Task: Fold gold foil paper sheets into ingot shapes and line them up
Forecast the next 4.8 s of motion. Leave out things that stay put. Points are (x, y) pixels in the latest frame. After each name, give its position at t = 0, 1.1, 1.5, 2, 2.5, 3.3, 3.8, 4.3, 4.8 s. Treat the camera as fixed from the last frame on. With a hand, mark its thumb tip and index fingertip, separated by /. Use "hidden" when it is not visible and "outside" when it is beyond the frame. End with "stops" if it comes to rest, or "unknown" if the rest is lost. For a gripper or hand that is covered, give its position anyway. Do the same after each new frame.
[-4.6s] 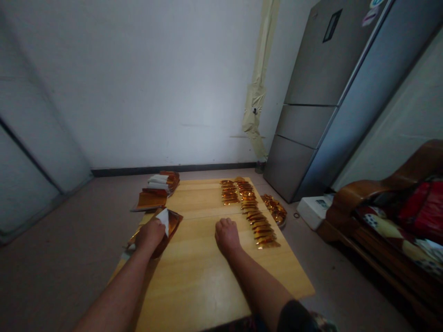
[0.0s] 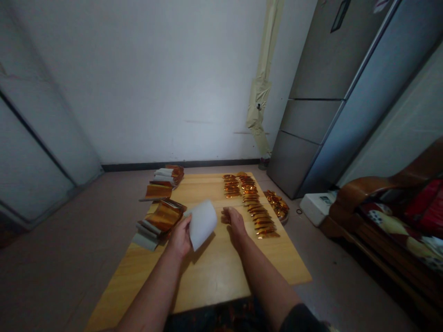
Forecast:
gold foil paper sheet with white back: (201, 224) (213, 237) (213, 234) (216, 236) (213, 239) (212, 244) (211, 231) stops
left hand: (194, 216)/(195, 213) (207, 235)/(212, 223) (215, 236)/(221, 228) (213, 238)/(220, 230) (212, 234)/(217, 231) (205, 227)/(212, 230) unknown
right hand: (226, 209)/(221, 210) (221, 233)/(219, 234) (225, 232)/(221, 234) (233, 253)/(218, 244) (226, 241)/(220, 240) (225, 241)/(218, 240) (222, 237)/(217, 240) (220, 223)/(218, 224) (220, 225)/(219, 223)

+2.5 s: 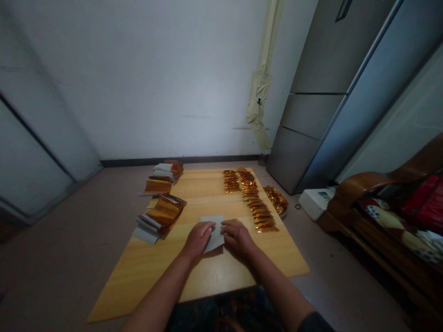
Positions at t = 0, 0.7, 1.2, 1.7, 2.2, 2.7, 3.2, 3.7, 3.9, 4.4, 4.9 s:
gold foil paper sheet with white back: (213, 233) (212, 238) (211, 226) stops
left hand: (212, 229)/(217, 226) (205, 222)/(212, 225) unknown
right hand: (226, 236)/(220, 235) (224, 235)/(218, 235) (221, 232)/(217, 234) (219, 218)/(217, 219) (220, 220)/(218, 219) (219, 221)/(218, 223) (219, 221)/(218, 222) (221, 221)/(218, 221) (221, 222)/(218, 222) (222, 220)/(221, 222) (215, 228)/(218, 224)

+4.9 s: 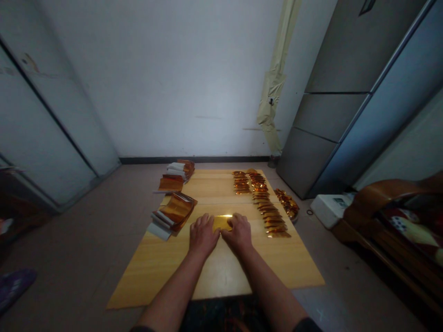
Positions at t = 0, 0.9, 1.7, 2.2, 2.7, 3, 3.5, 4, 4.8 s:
left hand: (217, 228)/(214, 217) (208, 231)/(212, 217) (214, 230)/(214, 218) (215, 233)/(214, 219) (212, 227)/(213, 218) (209, 219)/(212, 221) stops
right hand: (225, 229)/(227, 225) (237, 230)/(229, 225) (231, 232)/(226, 227) (224, 234)/(224, 232) (227, 221)/(225, 224) (227, 219)/(223, 217) (228, 219)/(223, 217) (228, 214)/(226, 216) (227, 214)/(228, 216)

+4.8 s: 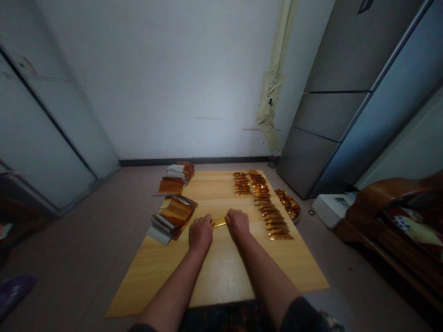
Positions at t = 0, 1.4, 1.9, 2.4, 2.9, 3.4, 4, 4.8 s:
left hand: (209, 223)/(211, 219) (214, 228)/(220, 224) (214, 228)/(219, 226) (208, 226)/(214, 226) (207, 225)/(211, 214) (211, 226)/(215, 221) (216, 230)/(216, 231) (213, 229)/(213, 229)
right hand: (227, 217)/(228, 218) (223, 221)/(231, 217) (231, 222)/(231, 221) (235, 223)/(231, 221) (235, 223)/(231, 220) (236, 225)/(232, 224) (235, 223)/(232, 214) (230, 222)/(227, 220)

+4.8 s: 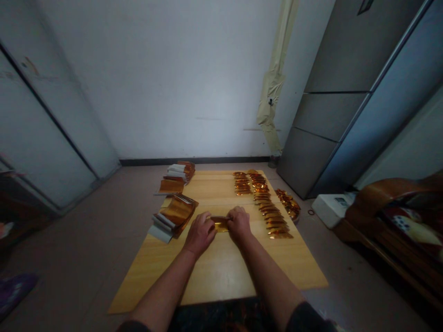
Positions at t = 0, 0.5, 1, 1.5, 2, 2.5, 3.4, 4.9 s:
right hand: (231, 221)/(227, 219) (232, 230)/(227, 224) (230, 227)/(228, 228) (233, 219)/(233, 223) (233, 219)/(234, 222) (232, 220)/(234, 220) (222, 223)/(227, 218) (228, 218)/(230, 214)

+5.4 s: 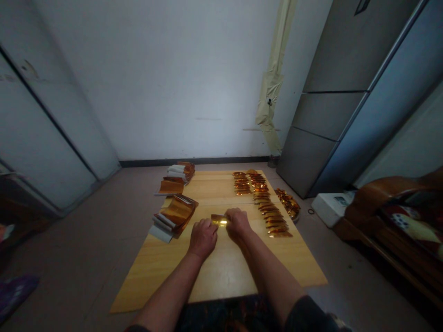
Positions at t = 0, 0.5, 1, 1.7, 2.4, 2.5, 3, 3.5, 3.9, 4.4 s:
left hand: (214, 231)/(217, 230) (213, 226)/(215, 221) (213, 225)/(215, 217) (212, 226)/(215, 224) (213, 226)/(213, 230) (212, 226)/(212, 229) (208, 227)/(213, 219) (209, 231)/(215, 226) stops
right hand: (231, 222)/(226, 219) (230, 222)/(226, 221) (226, 220)/(226, 221) (230, 224)/(226, 223) (233, 224)/(228, 218) (233, 224)/(229, 218) (228, 225)/(230, 208) unknown

